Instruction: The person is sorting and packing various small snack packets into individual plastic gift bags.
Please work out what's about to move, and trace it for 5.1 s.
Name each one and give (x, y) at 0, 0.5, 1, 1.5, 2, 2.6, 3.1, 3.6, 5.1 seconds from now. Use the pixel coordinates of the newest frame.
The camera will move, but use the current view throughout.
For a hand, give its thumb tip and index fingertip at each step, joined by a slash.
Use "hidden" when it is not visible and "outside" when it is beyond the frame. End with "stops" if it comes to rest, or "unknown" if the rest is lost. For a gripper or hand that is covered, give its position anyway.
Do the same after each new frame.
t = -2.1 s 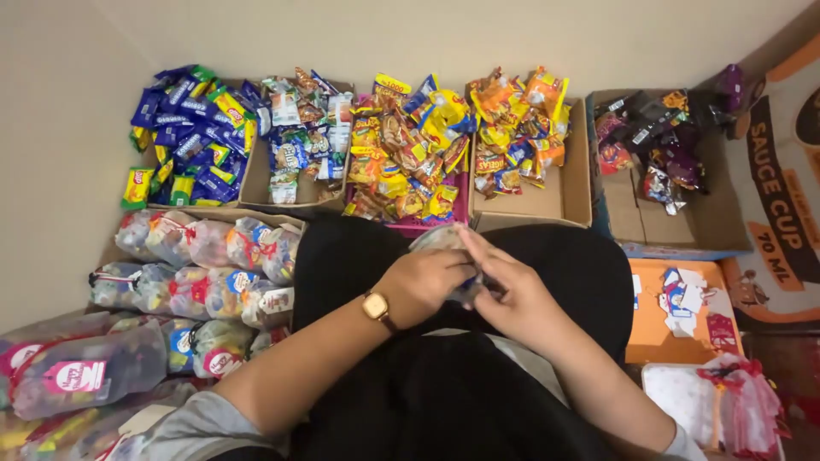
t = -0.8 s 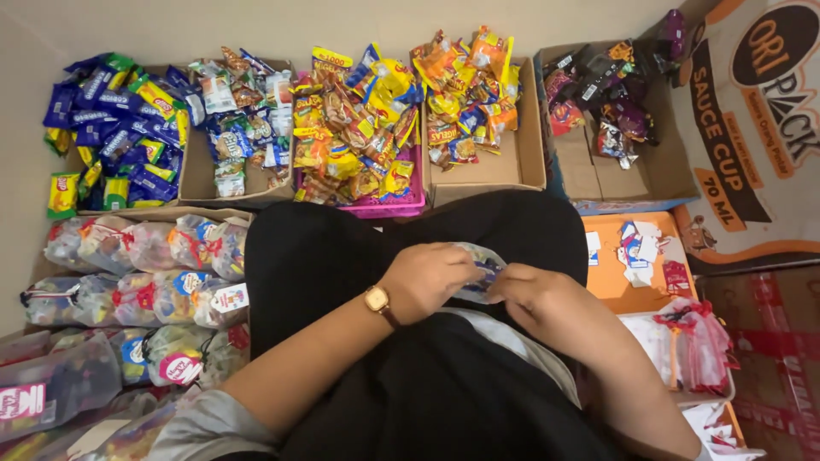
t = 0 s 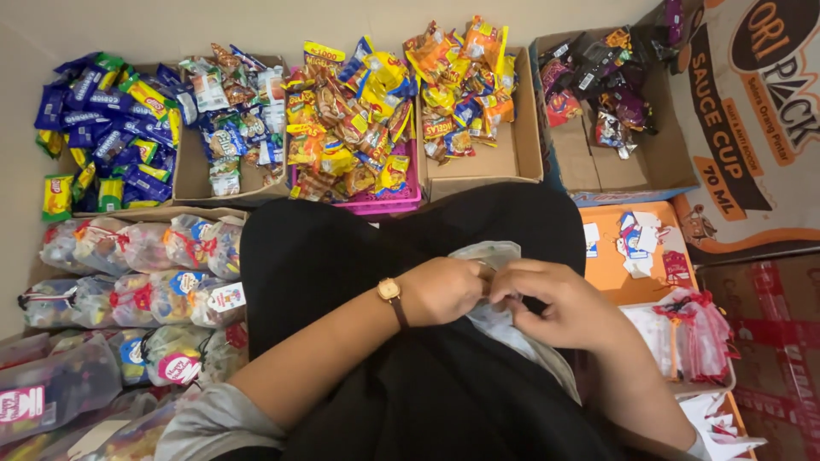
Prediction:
translucent gift bag with dark drawstring: (493, 282) (476, 277) (475, 283) (472, 283) (468, 280) (471, 275) (481, 274) (485, 269) (524, 261)
left hand: (493, 301)/(483, 304) (424, 283)/(451, 246) (436, 281)/(439, 281) (449, 272)/(447, 278) (432, 271)/(432, 233) (398, 246)/(401, 248) (430, 282)/(423, 232) (464, 276)/(469, 267) (498, 266)/(499, 256)
right hand: (507, 302)/(487, 302) (519, 296)/(513, 294) (500, 306)/(482, 288) (493, 310)/(493, 295) (494, 305)/(496, 293) (566, 250)/(551, 258) (560, 233)/(543, 238) (500, 279)/(497, 243) (557, 268)/(564, 268)

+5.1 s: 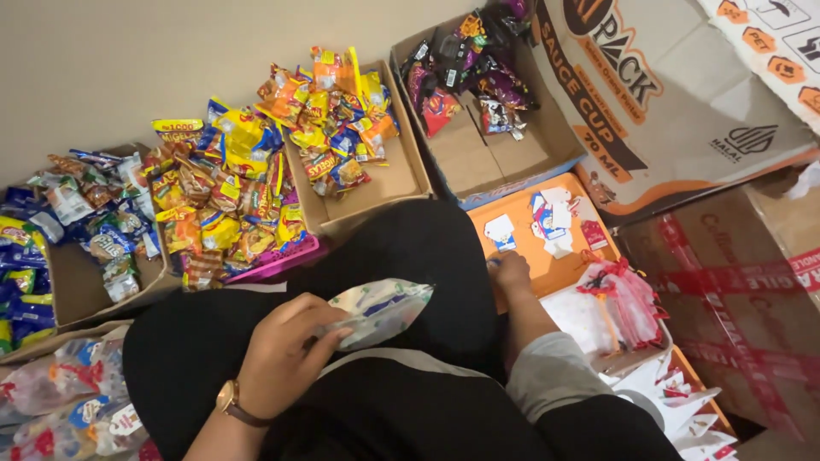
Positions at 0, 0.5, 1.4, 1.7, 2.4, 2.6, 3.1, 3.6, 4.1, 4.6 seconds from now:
translucent gift bag with dark drawstring: (378, 314) (383, 323) (320, 346) (315, 343) (303, 357) (314, 350) (347, 322) (310, 401) (309, 398) (299, 399)
blue and white gift tag: (493, 261) (499, 236) (406, 292) (384, 305) (351, 348) (368, 361) (381, 315) hidden hidden hidden
left hand: (348, 330)/(350, 317) (355, 337)/(357, 326) (286, 352)/(286, 342) (272, 361)/(270, 351) (265, 365)/(267, 356) (272, 363)/(265, 340) (252, 354)/(249, 359) (297, 447)/(308, 350) (282, 344)/(310, 364) (265, 361)/(272, 303)
right hand: (488, 263)/(497, 260) (518, 230)/(509, 228) (429, 290)/(403, 248) (392, 307)/(372, 276) (398, 296)/(393, 282) (416, 293)/(412, 279) (522, 222)/(506, 238) outside/(363, 423) (337, 376)/(321, 344) (315, 401)/(331, 404)

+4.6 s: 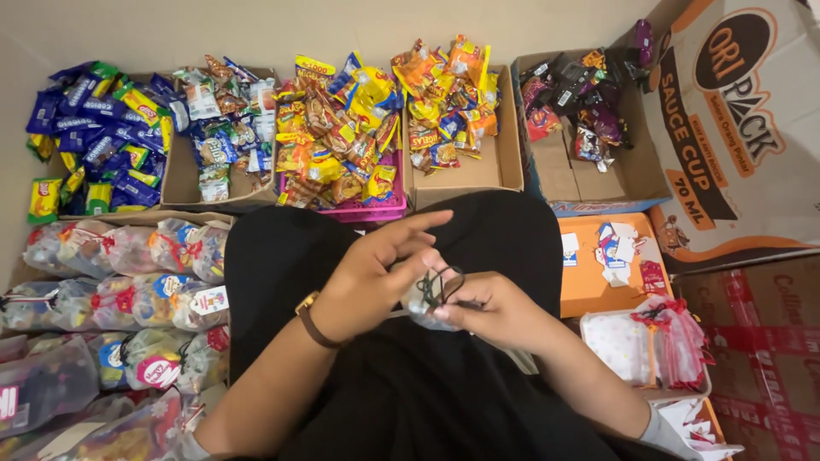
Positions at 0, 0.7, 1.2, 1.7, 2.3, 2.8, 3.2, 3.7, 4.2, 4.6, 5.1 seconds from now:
translucent gift bag with dark drawstring: (436, 302) (434, 305) (427, 299) (411, 270) (446, 285) (441, 286) (418, 276) (428, 273) (309, 286) (68, 371) (86, 375)
blue and white gift tag: hidden hidden hidden hidden hidden (473, 274) (453, 255) (437, 289) (324, 278) (59, 351) (64, 361)
left hand: (435, 254)/(450, 211) (436, 278)/(466, 260) (439, 266)/(456, 253) (378, 188)/(367, 175) (436, 284)/(442, 280) (438, 292)/(462, 263) (419, 270)/(426, 231) (414, 272)/(414, 232) (322, 300)/(305, 259) (26, 385)/(21, 374) (89, 391)/(27, 344)
right hand: (434, 314)/(444, 323) (464, 307)/(458, 313) (453, 293)/(437, 287) (443, 323)/(428, 314) (459, 272)/(456, 266) (485, 221)/(478, 204) (463, 267)/(452, 250) (440, 310)/(437, 222) (421, 280)/(409, 225) (468, 236)/(467, 200) (488, 221)/(490, 184)

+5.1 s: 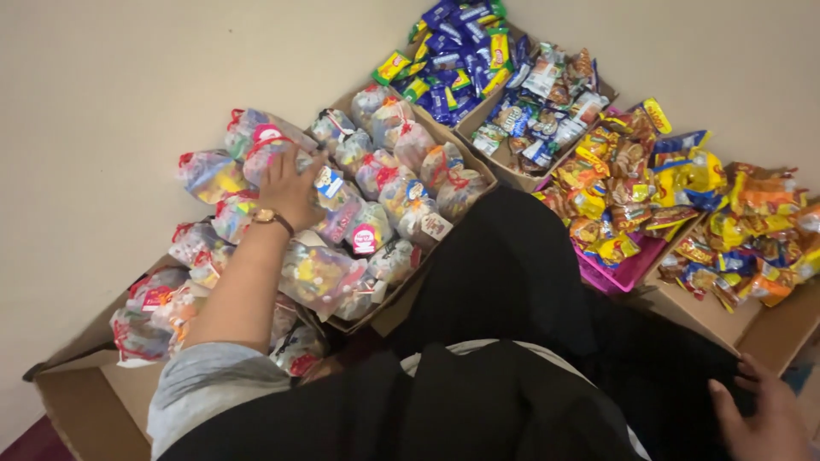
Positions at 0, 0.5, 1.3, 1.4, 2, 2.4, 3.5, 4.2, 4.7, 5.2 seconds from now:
polka-dot gift bag with orange drawstring: hidden hidden hidden hidden outside outside (805, 405) (721, 368) (691, 313) (669, 311)
red snack packet: outside outside outside outside outside outside outside outside outside (816, 346)
left hand: (323, 214)/(324, 155) (374, 212)/(364, 152) (512, 234)/(494, 210) (508, 229)/(490, 209) (513, 228)/(490, 207) (517, 232)/(493, 210) (761, 382)/(791, 356) (658, 348)/(692, 339) (635, 311)/(672, 305) (629, 299)/(667, 300)
right hand: (712, 383)/(747, 355) outside outside outside outside outside outside (747, 399)/(743, 380) (808, 359)/outside (781, 357)/(780, 366)

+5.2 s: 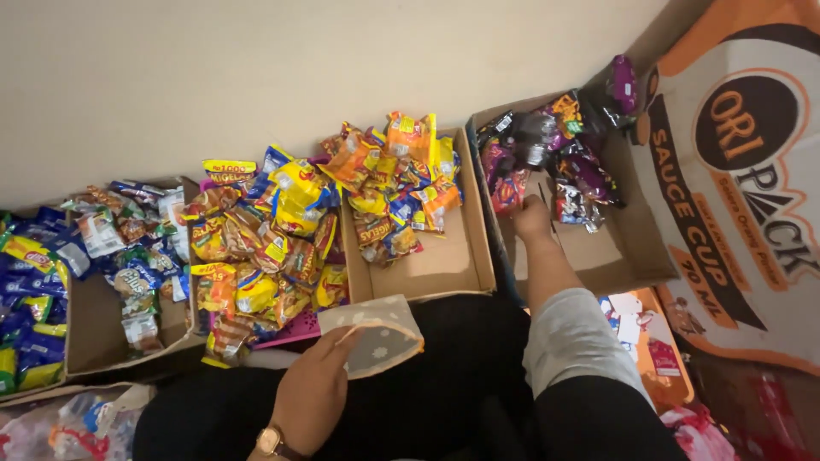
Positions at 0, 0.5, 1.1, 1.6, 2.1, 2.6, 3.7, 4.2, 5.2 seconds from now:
polka-dot gift bag with orange drawstring: (372, 336) (378, 359) (372, 459) outside outside outside outside outside (374, 433)
red snack packet: (509, 192) (549, 243) (434, 431) outside outside outside hidden outside (354, 437)
yellow and blue snack packet: hidden hidden hidden hidden hidden hidden (387, 276) (387, 276) (394, 251)
left hand: (333, 369)/(362, 330) (342, 386)/(355, 329) outside/(361, 423) outside outside/(354, 451) outside outside outside/(357, 445) (329, 452)/(364, 406)
right hand: (513, 204)/(520, 207) (561, 261)/(573, 226) (453, 422)/(440, 352) outside outside outside/(365, 440) outside outside (391, 252)/(399, 247)

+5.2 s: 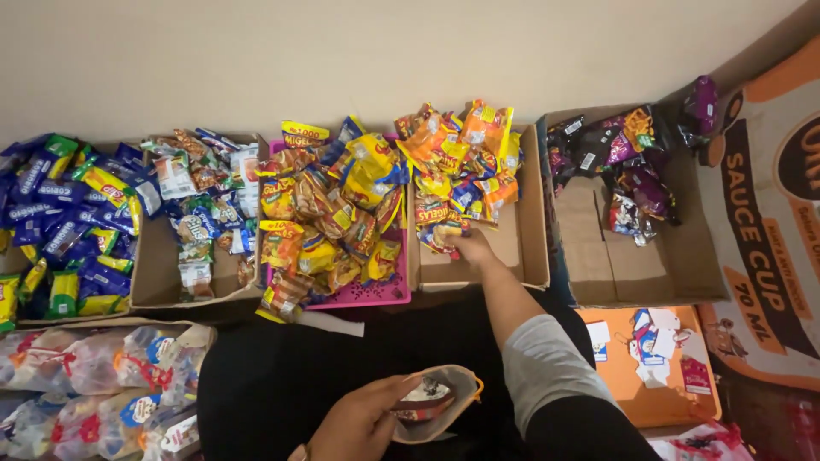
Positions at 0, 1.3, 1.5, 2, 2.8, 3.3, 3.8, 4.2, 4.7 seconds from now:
polka-dot gift bag with orange drawstring: (433, 402) (423, 434) (408, 440) (413, 425) (400, 431) (375, 435) (381, 419) (372, 408) (353, 348)
red snack packet: (423, 401) hidden hidden outside hidden hidden hidden (371, 418) (355, 356)
yellow and blue snack packet: (446, 236) (405, 409) outside (401, 442) hidden hidden (389, 446) (358, 425) (339, 354)
left hand: (387, 413)/(426, 376) (388, 460)/(423, 423) outside/(349, 380) (403, 433)/(391, 376) (393, 445)/(393, 416) outside/(392, 420) (359, 453)/(385, 422) (328, 408)/(341, 400) (266, 258)/(277, 248)
right hand: (440, 237)/(446, 233) outside/(391, 445) outside/(410, 418) outside/(412, 430) (402, 450)/(398, 440) outside (427, 424)/(405, 383) (419, 401)/(393, 368) (392, 348)/(375, 306)

